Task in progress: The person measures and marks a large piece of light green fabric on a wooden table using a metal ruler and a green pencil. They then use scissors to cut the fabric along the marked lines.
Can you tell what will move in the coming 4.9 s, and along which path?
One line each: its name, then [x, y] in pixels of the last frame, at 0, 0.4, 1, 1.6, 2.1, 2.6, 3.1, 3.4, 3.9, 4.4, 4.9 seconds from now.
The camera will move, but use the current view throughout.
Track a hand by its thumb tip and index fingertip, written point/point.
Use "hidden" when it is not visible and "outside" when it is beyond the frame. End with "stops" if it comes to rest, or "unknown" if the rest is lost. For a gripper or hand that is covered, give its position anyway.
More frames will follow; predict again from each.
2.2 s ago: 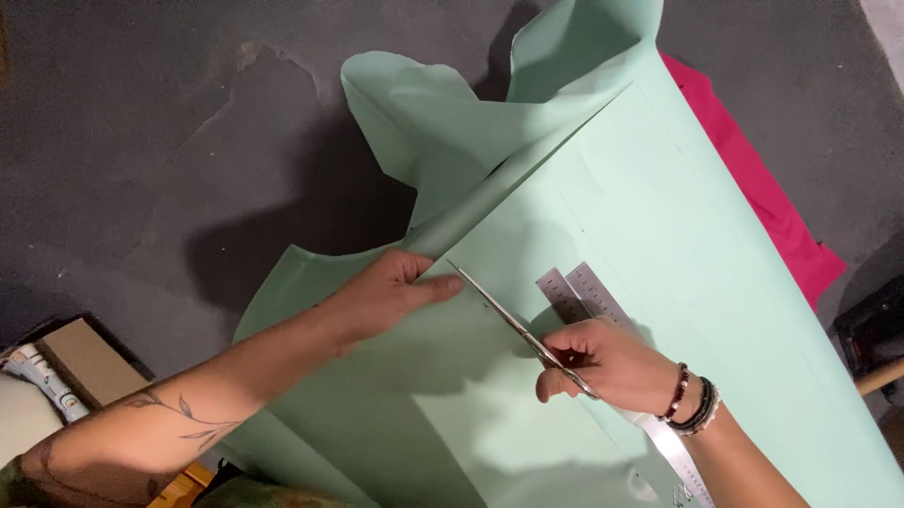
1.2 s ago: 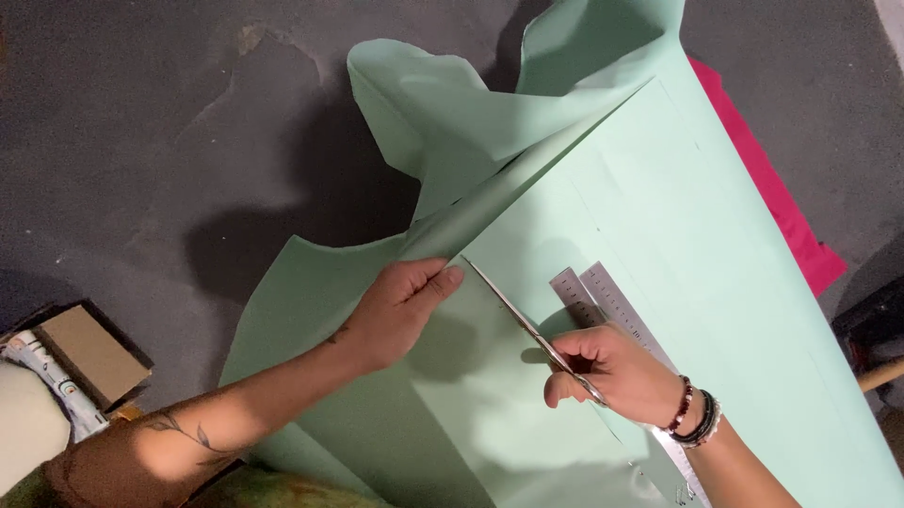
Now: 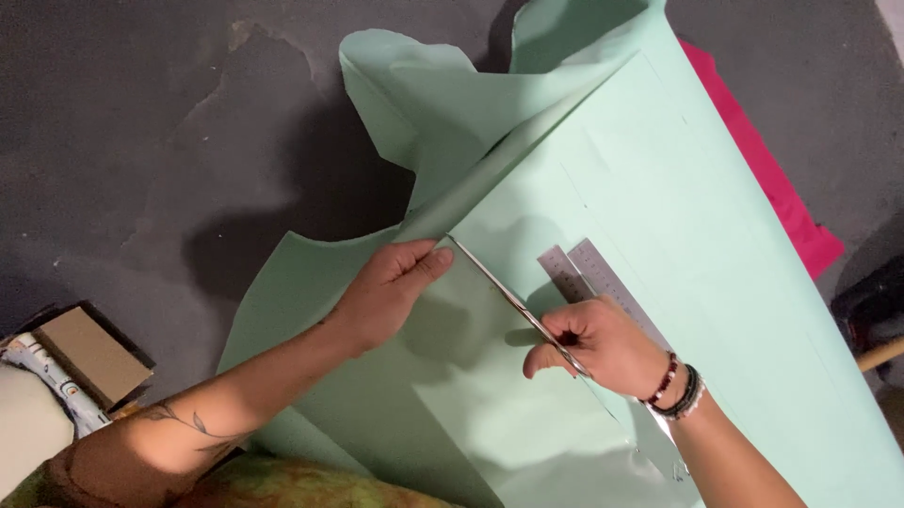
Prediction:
silver scissors: [527, 313] [518, 313] [517, 380] [452, 436] stops
light green fabric: [565, 296] [547, 326] [599, 431] outside outside [581, 481] [605, 485] [622, 497] [622, 497] [608, 485] [597, 470]
small sewing pin: hidden hidden hidden [553, 412] [553, 412] [553, 412] [582, 451] hidden hidden hidden hidden
small sewing pin: hidden hidden hidden [617, 430] [617, 430] [617, 430] [617, 430] [617, 430] [621, 458] [633, 476] [638, 488]
left hand: [430, 253]/[440, 285] [427, 247]/[440, 263] [421, 269]/[436, 271] [461, 371]/[480, 348] [426, 353]/[443, 338] [524, 378]/[522, 369] [533, 390]/[531, 381] [617, 491]/[605, 459] [618, 469]/[610, 462] [613, 462]/[608, 455] [620, 481]/[613, 473]
right hand: [519, 367]/[556, 368] [517, 366]/[555, 370] [520, 453]/[547, 453] [459, 476]/[473, 446] [489, 423]/[491, 416] [545, 431]/[548, 421] [570, 441]/[571, 432] [641, 493]/[634, 481] [644, 500]/[646, 498] outside outside

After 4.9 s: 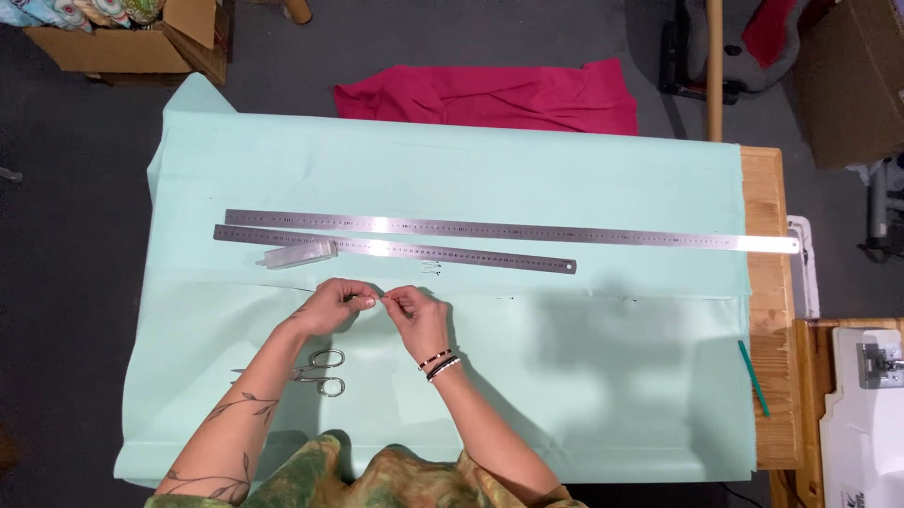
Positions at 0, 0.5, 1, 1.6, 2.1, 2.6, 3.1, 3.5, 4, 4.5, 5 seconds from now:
silver scissors: [299, 374] [299, 374] [299, 374] [299, 374] [299, 374] [299, 374] [299, 374] [299, 374] [299, 374] [283, 382] [323, 309]
small sewing pin: [383, 298] [448, 261] hidden hidden hidden hidden hidden hidden hidden hidden hidden
left hand: [375, 305]/[377, 306] [425, 298]/[418, 298] [500, 298]/[498, 302] [505, 302]/[501, 305] [635, 305]/[626, 305] [631, 308]/[625, 307] [735, 311]/[729, 311] [727, 313]/[728, 312] [634, 347]/[631, 335] [276, 400]/[274, 370] [302, 313]/[311, 312]
right hand: [387, 302]/[387, 298] [455, 260]/[453, 257] [518, 309]/[523, 296] [613, 313]/[608, 302] [641, 309]/[652, 309] [664, 312]/[663, 305] [749, 313]/[768, 317] [754, 318]/[773, 316] [610, 269]/[606, 260] [468, 269]/[463, 265] [454, 320]/[451, 315]

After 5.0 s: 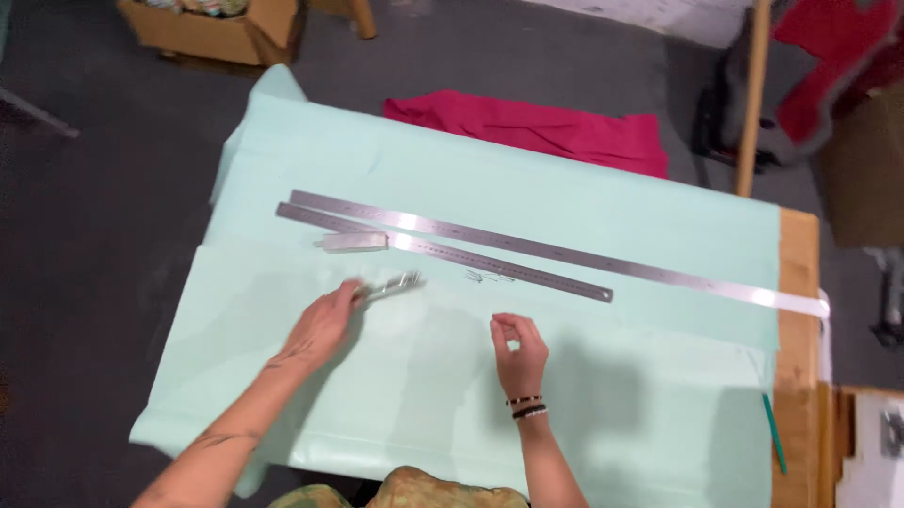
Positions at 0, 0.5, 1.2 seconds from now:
silver scissors: [379, 292] [458, 213] [466, 226]
light green fabric: [459, 346] [459, 346] [465, 395]
left hand: [358, 292]/[362, 295] [441, 249]/[442, 217] [445, 361]/[452, 349]
right hand: [496, 325]/[496, 320] [516, 331]/[523, 300] [545, 376]/[538, 378]

